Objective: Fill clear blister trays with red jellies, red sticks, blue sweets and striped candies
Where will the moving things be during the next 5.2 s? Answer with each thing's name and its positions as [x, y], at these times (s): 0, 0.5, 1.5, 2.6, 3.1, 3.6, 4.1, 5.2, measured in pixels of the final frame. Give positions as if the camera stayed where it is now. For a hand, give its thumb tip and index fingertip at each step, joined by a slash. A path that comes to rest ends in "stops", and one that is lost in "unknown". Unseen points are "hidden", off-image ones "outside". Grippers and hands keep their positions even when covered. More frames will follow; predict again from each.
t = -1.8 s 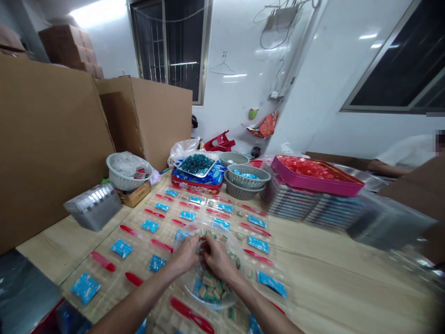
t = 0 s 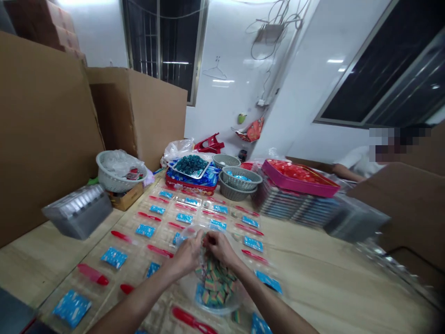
small stack of striped candies: [204, 240] [204, 243] [191, 237] [159, 188] [157, 190] hidden hidden hidden
right hand: [208, 246]/[206, 248] [210, 252]/[206, 254] [195, 239]/[191, 241] [160, 190]/[158, 190] [159, 191]/[157, 192] [179, 200]/[176, 201] [214, 255]/[207, 252] [217, 251]/[209, 250]

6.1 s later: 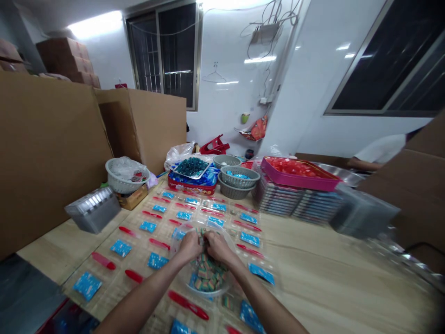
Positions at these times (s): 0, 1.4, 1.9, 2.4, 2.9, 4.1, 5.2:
right hand: [211, 247]/[204, 244] [205, 249]/[198, 243] [208, 251]/[202, 244] [206, 249]/[201, 244] [206, 247]/[200, 243] [206, 249]/[200, 249] [205, 251]/[199, 251]

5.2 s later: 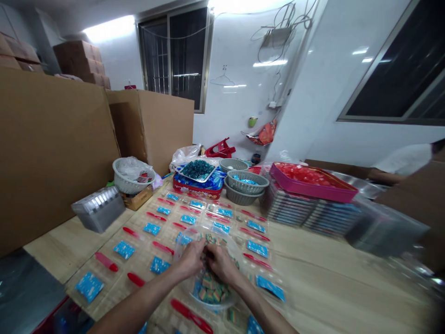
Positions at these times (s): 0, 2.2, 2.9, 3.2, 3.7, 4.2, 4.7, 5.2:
small stack of striped candies: [206, 251] [162, 200] hidden hidden hidden hidden hidden hidden
left hand: [201, 261]/[210, 252] [164, 264]/[169, 255] [196, 266]/[199, 263] [197, 267]/[199, 264] [204, 266]/[206, 261] [200, 262]/[202, 257] [200, 258]/[205, 257] [198, 259]/[202, 256]
right hand: [211, 259]/[204, 258] [165, 203]/[163, 206] [215, 278]/[204, 268] [215, 277]/[207, 271] [213, 265]/[207, 261] [210, 259]/[204, 254] [214, 257]/[209, 258] [209, 258]/[203, 254]

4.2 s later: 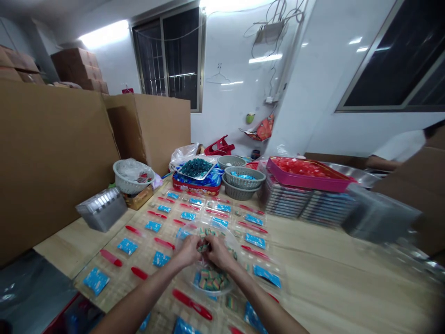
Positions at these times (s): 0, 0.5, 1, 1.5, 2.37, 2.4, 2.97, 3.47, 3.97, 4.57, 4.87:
small stack of striped candies: [203, 245] [205, 245] [201, 245] [200, 244] [201, 242] [201, 242] [201, 242] [195, 238] [177, 212] [176, 208] [180, 205]
left hand: [200, 255]/[202, 251] [199, 251]/[204, 250] [197, 252]/[201, 250] [195, 252]/[199, 250] [195, 250]/[201, 244] [196, 250]/[201, 244] [198, 247]/[201, 245] [196, 252]/[197, 238] [164, 239]/[163, 229] [158, 247]/[160, 242] [163, 248]/[164, 244]
right hand: [209, 251]/[203, 248] [212, 250]/[207, 251] [208, 251]/[202, 248] [208, 250]/[203, 245] [205, 248]/[199, 243] [205, 248]/[199, 243] [206, 247]/[200, 244] [200, 246]/[195, 247] [177, 215]/[177, 216] [179, 211]/[176, 211] [181, 208]/[179, 211]

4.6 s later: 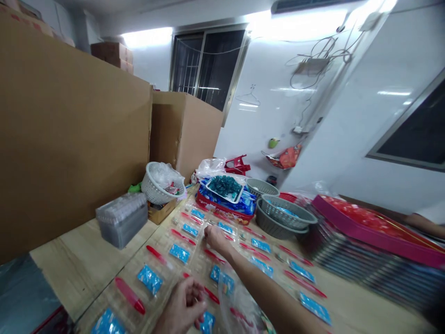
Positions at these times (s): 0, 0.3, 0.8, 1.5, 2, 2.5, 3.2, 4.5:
small stack of striped candies: hidden hidden hidden hidden hidden hidden [264, 310] [255, 304]
left hand: [205, 305]/[203, 293] [214, 309]/[210, 300] outside outside [254, 333]/[255, 321] outside [268, 324]/[261, 309] [247, 313]/[252, 310]
right hand: [210, 238]/[205, 237] [214, 236]/[210, 238] [278, 326]/[265, 317] outside/[263, 328] [303, 333]/[289, 327] outside [277, 328]/[274, 331] [265, 320]/[264, 316]

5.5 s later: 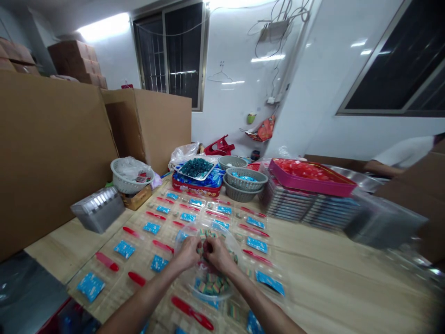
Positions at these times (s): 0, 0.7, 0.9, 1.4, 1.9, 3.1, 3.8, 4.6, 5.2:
small stack of striped candies: [202, 248] [185, 246] [173, 243] [142, 217] [138, 222] hidden hidden hidden hidden
left hand: [197, 253]/[202, 251] [190, 256]/[187, 245] [171, 253]/[170, 239] [133, 255]/[132, 252] [135, 256]/[134, 255] [204, 260]/[208, 257] [207, 253]/[204, 248] [198, 254]/[198, 249] [203, 250]/[199, 246]
right hand: [210, 254]/[206, 252] [191, 252]/[188, 257] [176, 247]/[173, 249] [142, 217]/[141, 218] [140, 222]/[139, 221] [219, 258]/[213, 259] [212, 252]/[211, 252] [214, 252]/[210, 252] [209, 248]/[210, 243]

